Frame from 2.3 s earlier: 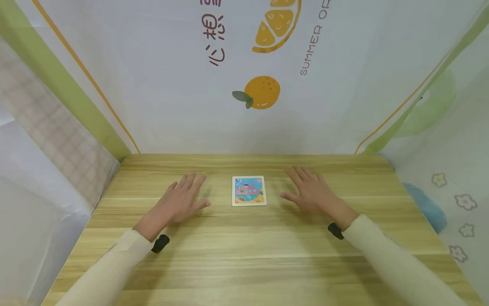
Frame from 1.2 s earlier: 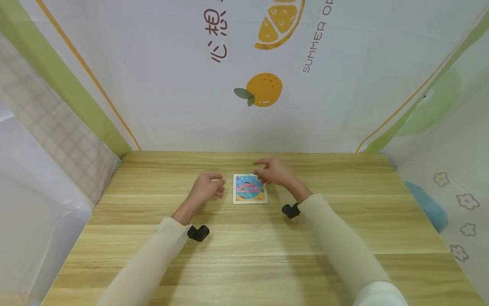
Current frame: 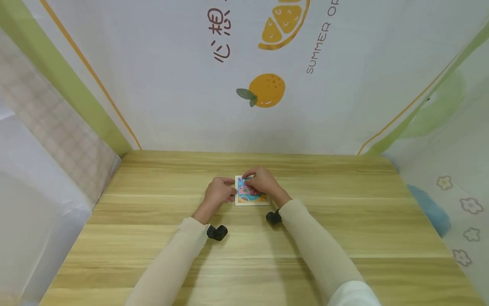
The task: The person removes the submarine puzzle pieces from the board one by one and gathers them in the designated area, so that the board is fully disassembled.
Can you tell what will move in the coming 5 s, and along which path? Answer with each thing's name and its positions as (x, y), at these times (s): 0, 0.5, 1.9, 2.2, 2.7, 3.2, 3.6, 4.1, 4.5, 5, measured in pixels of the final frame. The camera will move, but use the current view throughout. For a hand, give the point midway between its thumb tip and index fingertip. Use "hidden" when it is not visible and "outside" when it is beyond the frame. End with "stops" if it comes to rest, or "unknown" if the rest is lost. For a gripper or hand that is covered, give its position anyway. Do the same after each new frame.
blue corner puzzle piece with pink marking: (241, 181) (241, 181) (248, 175) (268, 170) (280, 175) stops
right hand: (239, 181) (238, 182) (245, 172) (265, 168) (278, 172) (277, 173) (275, 170) (254, 175) (249, 181) (249, 182)

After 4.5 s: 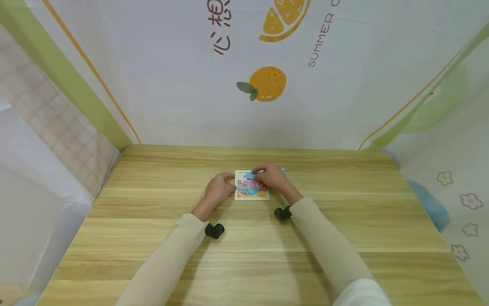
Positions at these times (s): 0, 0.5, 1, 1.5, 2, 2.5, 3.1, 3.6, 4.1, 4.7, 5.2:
blue edge puzzle piece with dark spot: (251, 176) (250, 176) (251, 175) (251, 174) (278, 164) (295, 170) stops
right hand: (249, 176) (249, 177) (250, 176) (250, 173) (278, 162) (294, 167) (294, 170) (294, 168) (291, 162) (268, 166) (256, 175)

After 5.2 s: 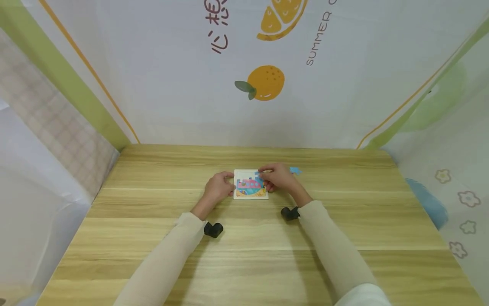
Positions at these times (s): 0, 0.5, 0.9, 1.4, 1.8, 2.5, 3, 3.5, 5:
light blue corner puzzle piece: (258, 175) (258, 176) (259, 175) (259, 175) (259, 176) (258, 174) (281, 161) (308, 165) (310, 170)
right hand: (255, 174) (254, 176) (254, 176) (254, 175) (253, 178) (254, 173) (279, 161) (306, 162) (309, 165)

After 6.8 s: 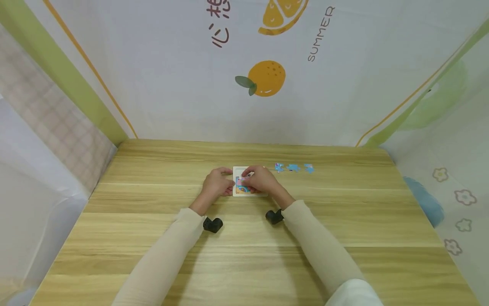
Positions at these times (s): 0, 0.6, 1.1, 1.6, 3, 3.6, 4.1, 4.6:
pink submarine tail puzzle piece: (240, 181) (243, 176) (260, 171) (275, 176) (278, 179) hidden hidden hidden
right hand: (238, 181) (242, 180) (258, 172) (276, 175) (271, 174) (250, 177) (247, 181) (248, 181)

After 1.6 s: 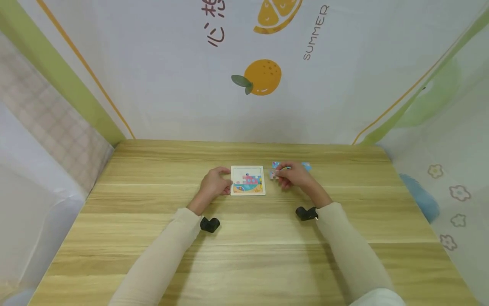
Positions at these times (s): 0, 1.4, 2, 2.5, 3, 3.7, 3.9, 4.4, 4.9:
pink submarine body puzzle piece: (248, 179) (248, 179) (248, 179) (248, 178) (248, 177) (253, 174) (264, 172) (287, 175) (293, 178)
right hand: (273, 173) (268, 173) (248, 176) (244, 180) (245, 180) (253, 176) (263, 173) (284, 170) (290, 176)

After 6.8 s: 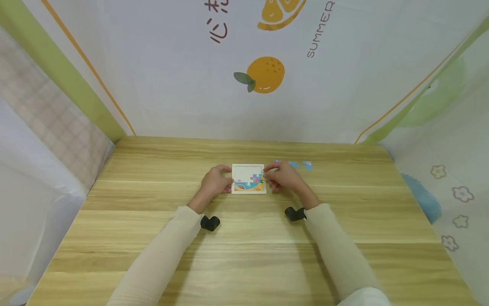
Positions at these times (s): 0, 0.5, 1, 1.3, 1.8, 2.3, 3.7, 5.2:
pink and blue submarine nose puzzle piece: (258, 178) (258, 178) (258, 177) (260, 174) (283, 168) (303, 170) (308, 178) (309, 177)
right hand: (260, 175) (255, 179) (257, 178) (259, 178) (277, 170) (302, 167) (307, 173) (238, 184)

